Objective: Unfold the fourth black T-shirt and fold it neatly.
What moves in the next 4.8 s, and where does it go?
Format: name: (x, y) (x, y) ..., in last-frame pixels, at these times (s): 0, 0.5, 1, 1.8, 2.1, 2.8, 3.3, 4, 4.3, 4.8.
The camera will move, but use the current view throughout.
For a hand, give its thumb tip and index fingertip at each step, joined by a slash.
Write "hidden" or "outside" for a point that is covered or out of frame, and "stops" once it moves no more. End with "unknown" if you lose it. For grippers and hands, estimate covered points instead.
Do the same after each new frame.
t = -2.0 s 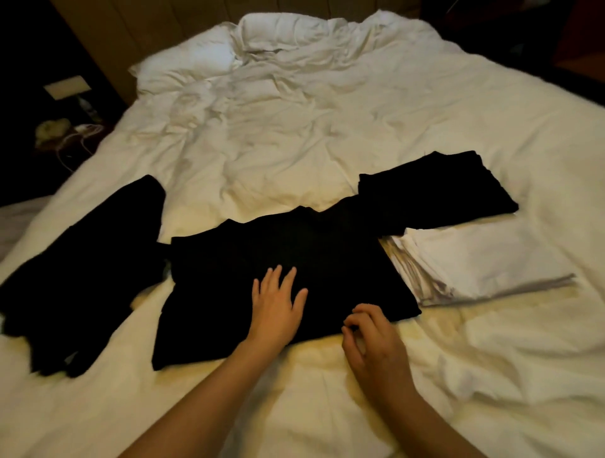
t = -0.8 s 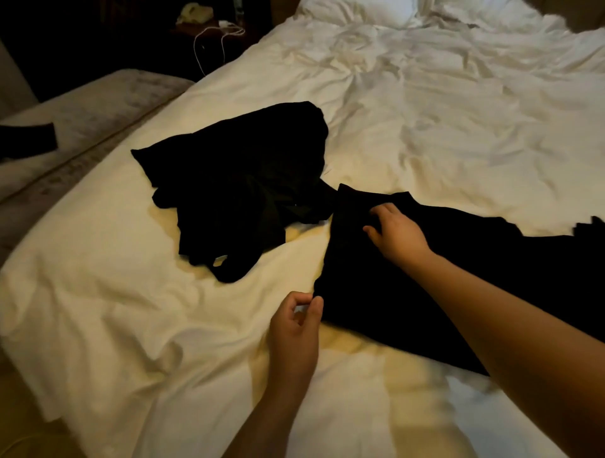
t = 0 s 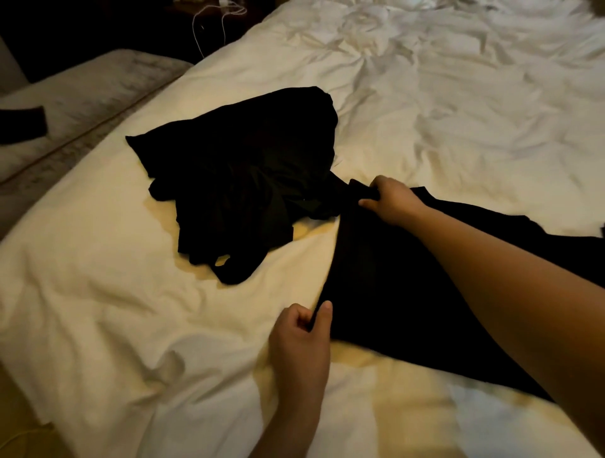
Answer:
folded black T-shirt: (463, 293) (458, 295) (496, 293) (496, 293) (500, 299) outside outside (479, 380) (472, 374) (471, 378)
left hand: (324, 300)/(314, 333) (320, 305)/(305, 319) (328, 310)/(324, 303) (388, 358)/(401, 331) (391, 348)/(395, 331) outside outside (402, 297)/(384, 303) (401, 298)/(385, 296) (456, 363)/(418, 299)
right hand: (362, 198)/(375, 190) (363, 189)/(371, 193) (400, 246)/(404, 222) (570, 409)/(578, 385) (591, 409)/(585, 390) outside outside (590, 357)/(595, 368) (571, 357)/(576, 350) (519, 396)/(520, 341)

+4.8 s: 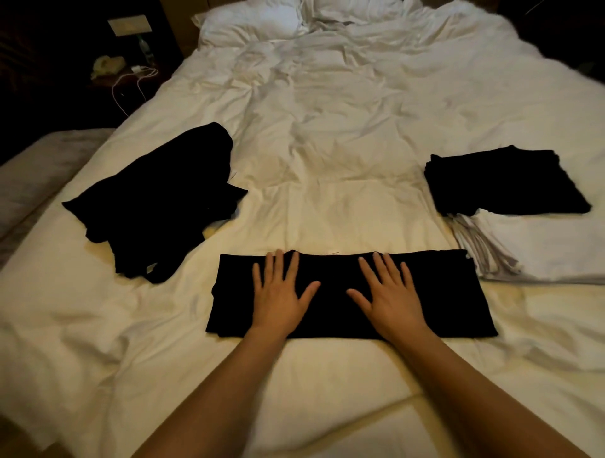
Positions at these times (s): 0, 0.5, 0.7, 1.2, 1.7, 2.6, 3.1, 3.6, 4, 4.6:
folded black T-shirt: (345, 295) (345, 295) (345, 295) (339, 295) (343, 295) (340, 298) (308, 296) (294, 294) (281, 297) (289, 299)
left hand: (314, 281)/(293, 251) (293, 280)/(265, 255) (317, 292)/(306, 264) (426, 307)/(409, 281) (450, 274)/(450, 285) (444, 276)/(443, 283) (379, 281)/(374, 279) (266, 273)/(266, 268) (231, 280)/(217, 287) (254, 294)/(253, 294)
right hand: (353, 288)/(364, 257) (406, 284)/(416, 268) (441, 282)/(455, 269) (459, 290)/(471, 305) (453, 293)/(457, 293) (447, 299)/(442, 290) (421, 310)/(407, 310) (351, 293)/(353, 281) (316, 294)/(324, 293) (331, 289)/(328, 285)

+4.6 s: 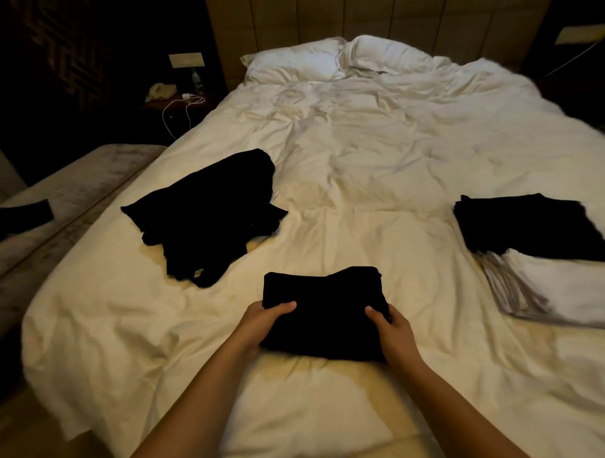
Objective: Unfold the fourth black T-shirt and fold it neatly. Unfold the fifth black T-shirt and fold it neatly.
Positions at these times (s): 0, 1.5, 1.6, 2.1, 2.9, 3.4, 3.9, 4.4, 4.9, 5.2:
folded black T-shirt: (326, 314) (529, 226) (527, 224) (521, 226) stops
black T-shirt with horse print: (213, 219) (213, 219) (213, 219) (213, 219) (213, 219) (213, 219) (213, 219) (213, 219) (213, 219) (224, 223)
left hand: (297, 306)/(294, 306) (507, 209)/(493, 201) (506, 210)/(493, 202) (525, 219)/(506, 199) (498, 213)/(484, 192) (417, 228)/(403, 204) (308, 254)/(293, 232) (237, 271)/(224, 252) (205, 270)/(189, 255) (197, 274)/(199, 271)
right hand: (369, 308)/(365, 305) (601, 212)/(604, 203) (596, 210)/(600, 200) (548, 222)/(558, 205) (520, 218)/(527, 200) (445, 232)/(450, 215) (331, 257)/(336, 230) (251, 270)/(266, 248) (224, 264)/(238, 242) (226, 248)/(229, 247)

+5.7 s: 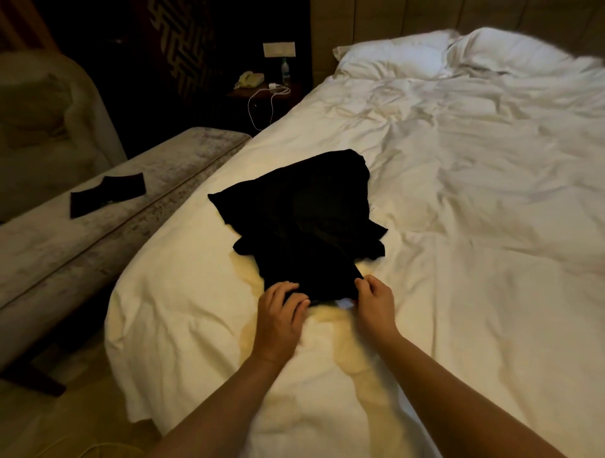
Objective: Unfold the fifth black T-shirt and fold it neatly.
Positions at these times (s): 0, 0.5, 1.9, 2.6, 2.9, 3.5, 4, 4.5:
black T-shirt with horse print: (307, 236) (360, 258) (407, 317) (443, 328) (452, 328) (489, 326) (470, 324) (484, 323)
left hand: (303, 298)/(302, 297) (410, 347)/(403, 347) (444, 321)/(441, 326) (495, 317)/(500, 320) (591, 310)/(574, 321) (515, 308)/(496, 313) outside (533, 304)/(499, 311)
right hand: (360, 284)/(369, 296) (481, 330)/(467, 336) (475, 365)/(474, 374) (594, 334)/(581, 333) (596, 339)/(580, 327) outside outside outside

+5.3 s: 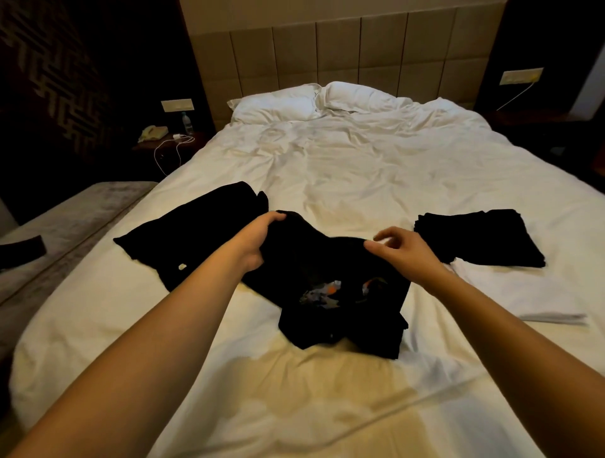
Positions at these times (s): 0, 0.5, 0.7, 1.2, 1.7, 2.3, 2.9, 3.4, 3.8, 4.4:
black T-shirt with horse print: (336, 288) (338, 296) (354, 300) (353, 282) (357, 283) (356, 283) (353, 281) (362, 303) (358, 306) (356, 314)
left hand: (288, 217)/(293, 229) (326, 234)/(331, 250) (324, 300)/(320, 302) (338, 219)/(346, 226) (333, 234)/(328, 248) (327, 229)/(315, 241) (286, 198)/(285, 208) (298, 226)/(299, 213) (283, 231)/(284, 235) (276, 243)/(279, 237)
right hand: (364, 240)/(373, 245) (335, 236)/(334, 239) (373, 234)/(373, 238) (340, 216)/(334, 228) (377, 209)/(377, 218) (378, 206)/(378, 213) (388, 216)/(409, 224) (416, 237)/(410, 235) (403, 240)/(409, 252) (392, 254)/(394, 262)

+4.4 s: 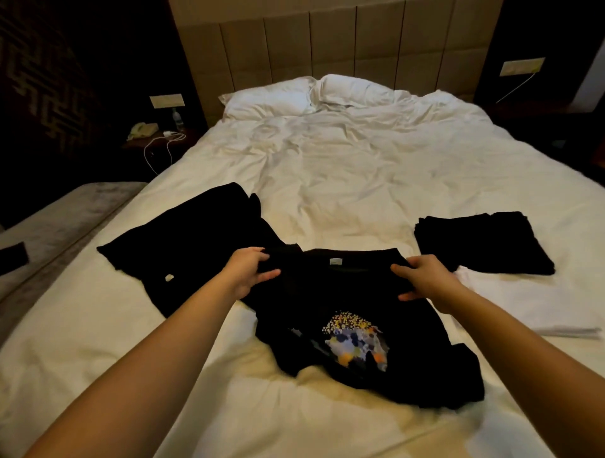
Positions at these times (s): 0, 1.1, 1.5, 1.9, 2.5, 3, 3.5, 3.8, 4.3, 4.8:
black T-shirt with horse print: (354, 335) (343, 288) (342, 286) (342, 286) (341, 286) (342, 292) (343, 289) (343, 290) (342, 303) (343, 305)
left hand: (267, 255)/(270, 248) (299, 230)/(293, 223) (308, 255)/(301, 242) (299, 307)/(292, 295) (297, 355)/(296, 352) (268, 349)/(270, 345) (316, 337)/(316, 336) (307, 323)/(307, 320) (314, 383)/(315, 368) (295, 374)/(302, 383)
right hand: (392, 266)/(394, 275) (377, 234)/(385, 231) (367, 256)/(376, 240) (343, 320)/(357, 310) (370, 362)/(367, 353) (393, 340)/(397, 329) (372, 347)/(370, 342) (380, 336)/(377, 336) (325, 382)/(327, 393) (341, 376)/(340, 392)

